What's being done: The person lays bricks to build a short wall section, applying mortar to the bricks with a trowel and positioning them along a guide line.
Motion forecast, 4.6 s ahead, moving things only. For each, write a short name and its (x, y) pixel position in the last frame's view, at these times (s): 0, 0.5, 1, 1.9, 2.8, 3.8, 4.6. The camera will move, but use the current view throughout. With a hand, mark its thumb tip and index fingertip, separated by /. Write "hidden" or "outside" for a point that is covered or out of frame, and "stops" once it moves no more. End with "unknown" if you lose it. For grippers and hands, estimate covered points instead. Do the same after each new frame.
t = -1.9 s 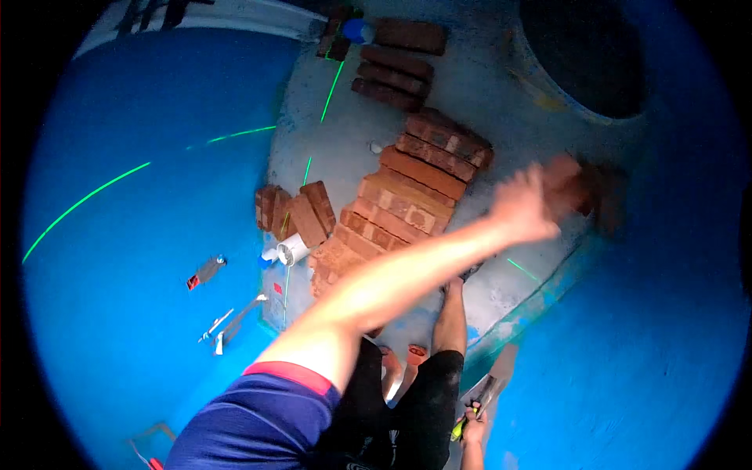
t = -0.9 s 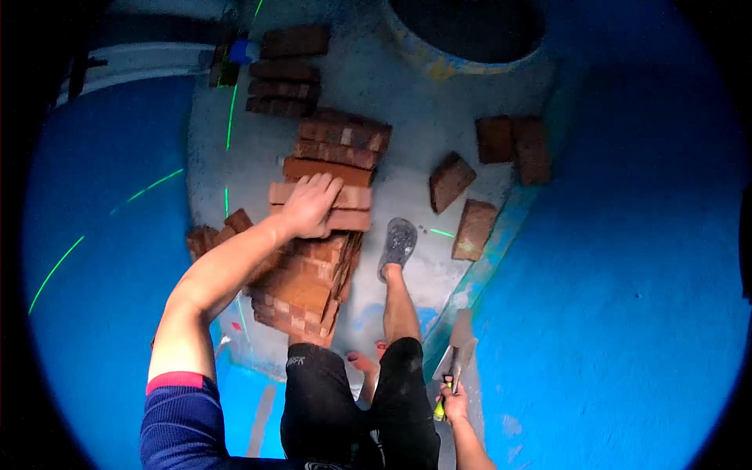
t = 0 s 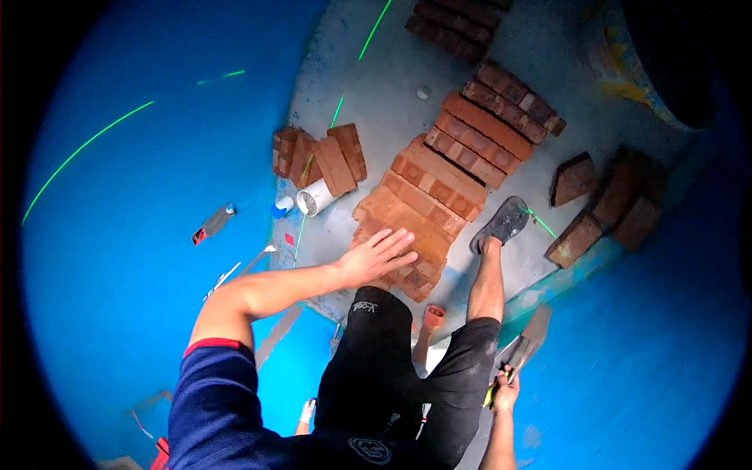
plastering trowel with green handle: (512, 356) (510, 358) (477, 271) (641, 335) (514, 356) (435, 370) (432, 362)
bunch of red bricks: (397, 256) (402, 259) (407, 245) (561, 312) (606, 268) hidden hidden
bunch of red bricks: (431, 190) (431, 190) (431, 190) (431, 190) (440, 181) (459, 236) (541, 239)
bunch of red bricks: hidden hidden hidden hidden hidden (430, 176) (452, 181)
left hand: (385, 268)/(415, 254) (383, 264)/(406, 242) (391, 225)/(395, 208) (484, 354)/(499, 314) (398, 138)/(403, 142) (419, 214)/(434, 209) (422, 131)/(428, 135)
right hand: (500, 373)/(505, 368) (495, 373)/(503, 365) (444, 298)/(461, 286) (583, 381)/(606, 366) (477, 368)/(494, 361) (406, 381)/(422, 376) (404, 377)/(418, 370)

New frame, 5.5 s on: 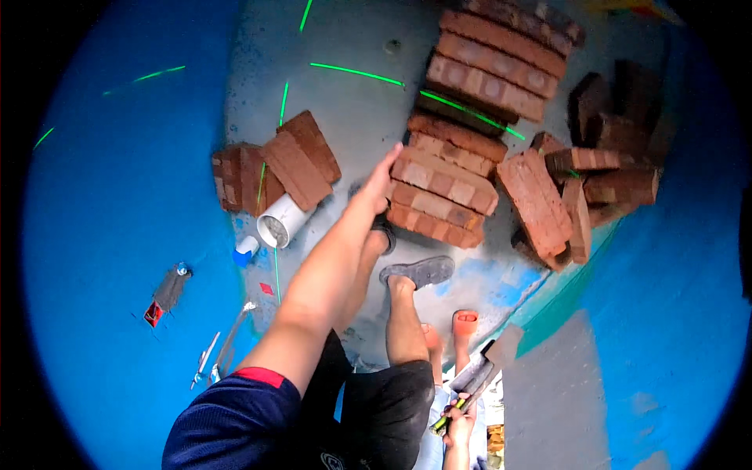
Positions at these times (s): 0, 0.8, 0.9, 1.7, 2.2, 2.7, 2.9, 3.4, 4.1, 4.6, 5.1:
plastering trowel with green handle: (475, 378) (462, 371) (457, 372) (429, 375) (439, 364) (415, 376) (435, 362) (450, 362) (455, 364) (486, 363) (630, 176)
pair of red bricks: (441, 194) (540, 266) (532, 275) (478, 294) (478, 294) (478, 294) (478, 294) (478, 294) (478, 294) (478, 294) hidden
bunch of three red bricks: (496, 66) (496, 66) (496, 66) (497, 94) (557, 120) (564, 117) (564, 117) (564, 117) (564, 117) (564, 117) hidden
left hand: (399, 146)/(416, 160) (560, 422)/(565, 402) (490, 315)/(481, 296) (456, 27)/(474, 50) outside (664, 319)/(675, 276) (546, 165)/(539, 154) (419, 40)/(420, 59) (433, 89)/(417, 48) (319, 160)/(319, 176) (297, 232)/(300, 220)
right hand: (450, 411)/(462, 397) (431, 409)/(441, 397) (430, 408)/(439, 396) (387, 415)/(395, 408) (398, 405)/(401, 402) (397, 398)/(398, 392) (402, 402)/(404, 396) (414, 402)/(422, 390) (422, 410)/(417, 404) (449, 410)/(458, 392) (606, 293)/(613, 248)

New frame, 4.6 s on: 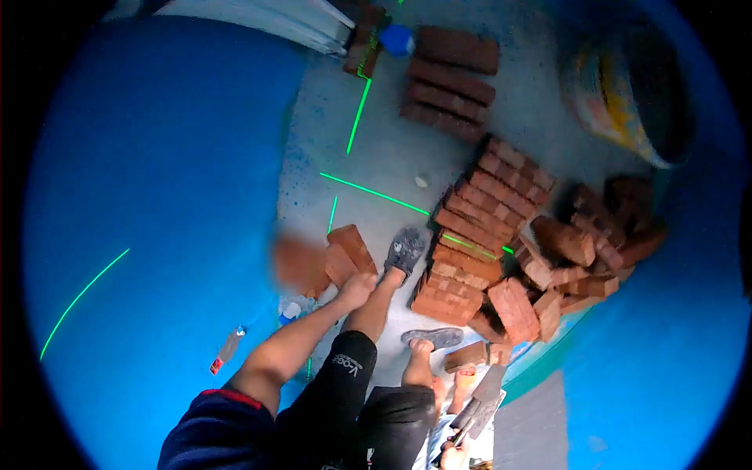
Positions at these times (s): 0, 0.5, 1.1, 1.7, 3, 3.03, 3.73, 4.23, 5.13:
plastering trowel with green handle: (476, 411) (570, 325) (540, 170) (467, 98) (463, 92) (458, 92) (462, 111) (437, 96) (679, 123)
long narrow steel brick trowel: hidden hidden hidden hidden (544, 86) (544, 86) (559, 94) (537, 82) (537, 82)
red brick: (367, 42) (367, 42) (367, 42) (367, 42) (367, 42) (367, 42) (371, 36) (333, 58) (342, 118)
left hand: (372, 278)/(371, 286) (360, 333)/(361, 323) (507, 318)/(508, 309) (350, 255)/(330, 225) (284, 170)/(280, 158) (288, 160)/(284, 146) (371, 61)/(352, 52) (331, 86)/(316, 78) (346, 126)/(332, 118)
right hand: (450, 440)/(456, 429) (537, 388)/(546, 366) (579, 233)/(568, 201) (505, 125)/(500, 112) (487, 108)/(499, 118) (482, 109)/(495, 120) (553, 121)/(554, 133) (462, 122)/(472, 143) (675, 133)/(681, 138)

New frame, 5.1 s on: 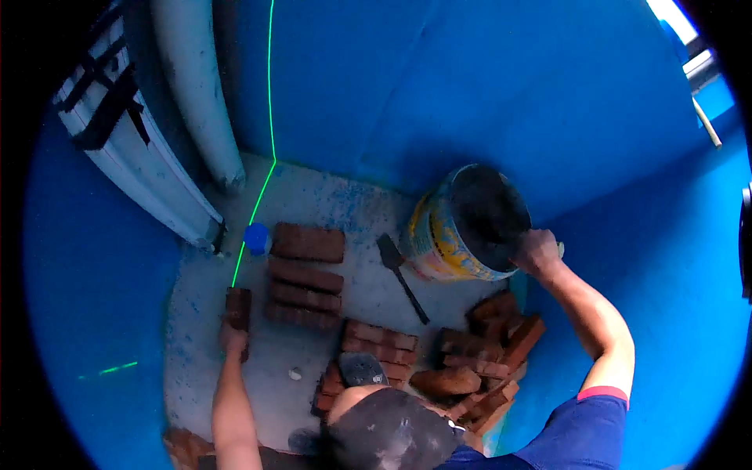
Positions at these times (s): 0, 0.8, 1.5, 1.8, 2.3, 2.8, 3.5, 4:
plastering trowel with green handle: (517, 241) (590, 251) (583, 245) stops
long narrow steel brick trowel: (396, 266) (396, 266) (417, 270) (441, 283) (520, 259) (519, 268) (506, 248) (496, 250)
red brick: (237, 317) (267, 325) (260, 324) (268, 326) (247, 322) (258, 322) (253, 322) (243, 321)
left hand: (241, 325)/(229, 316) (270, 339)/(258, 329) (266, 336)/(247, 323) (274, 336)/(259, 330) (251, 331)/(244, 331) (264, 338)/(242, 325) (258, 338)/(239, 328) (246, 332)/(230, 321)
right hand: (517, 250)/(524, 250) (568, 263)/(566, 255) (435, 316)/(442, 309) (487, 334)/(490, 334) (558, 269)/(569, 283) (540, 276)/(549, 296) (543, 272)/(551, 293) (530, 287)/(529, 311)

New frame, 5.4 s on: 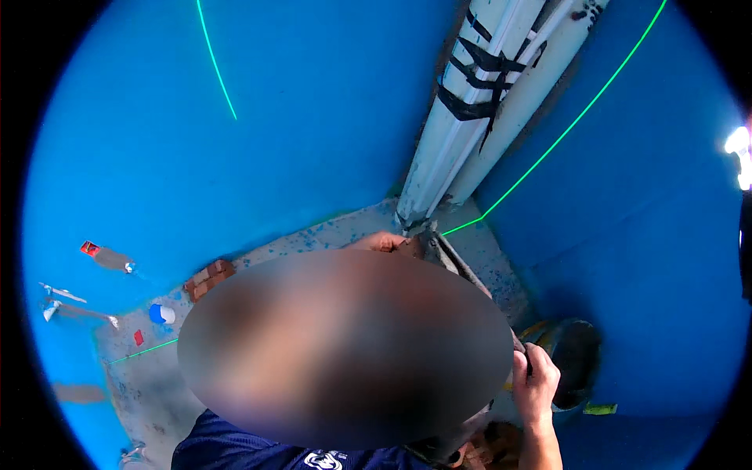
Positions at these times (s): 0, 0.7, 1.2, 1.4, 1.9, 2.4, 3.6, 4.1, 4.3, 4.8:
long narrow steel brick trowel: (461, 266) (487, 225) (428, 235) (451, 235) (484, 221) (506, 280) (556, 379) (576, 320) (530, 275) (482, 231)
red brick: (411, 247) (401, 236) (392, 233) (388, 228) (409, 253) (402, 249) (403, 256) (417, 265) (406, 271) (415, 257)
left hand: (387, 288)/(412, 259) (382, 256)/(390, 213) (392, 240)/(387, 209) (384, 233)/(379, 204) (377, 229)/(405, 225) (348, 220)/(372, 220) (383, 245)/(417, 230) (387, 236)/(413, 237) (373, 243)/(405, 244) (384, 222)/(416, 225)
right hand: (522, 355)/(527, 351) (506, 325)/(507, 311) (486, 318)/(492, 302) (485, 335)/(487, 317) (490, 315)/(479, 303) (503, 349)/(509, 340) (554, 401)/(543, 411) (562, 393)/(545, 403) (526, 371)/(517, 383) (489, 313)/(491, 312)

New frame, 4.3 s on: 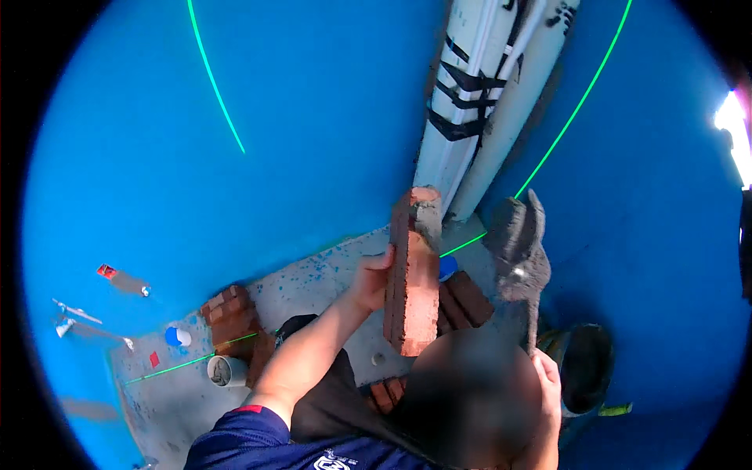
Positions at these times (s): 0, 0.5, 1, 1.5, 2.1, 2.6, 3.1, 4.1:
long narrow steel brick trowel: (526, 264) (481, 232) (469, 273) (460, 245) (518, 253) (420, 258) (406, 220) (464, 204)
red brick: (415, 270) (422, 257) (392, 233) (410, 239) (383, 219) (375, 220) (389, 227) (396, 230)
left hand: (384, 247)/(413, 247) (393, 228)/(421, 229) (357, 215)/(384, 208) (376, 217)/(407, 210) (350, 205)/(379, 198) (350, 206)/(372, 196) (363, 213)/(380, 203) (362, 215)/(386, 211)
right hand: (532, 355)/(525, 368) (495, 306)/(497, 307) (521, 337)/(527, 327) (480, 322)/(486, 314) (525, 354)/(524, 342) (471, 369)/(479, 347) (451, 328)/(459, 306) (487, 332)/(488, 318)

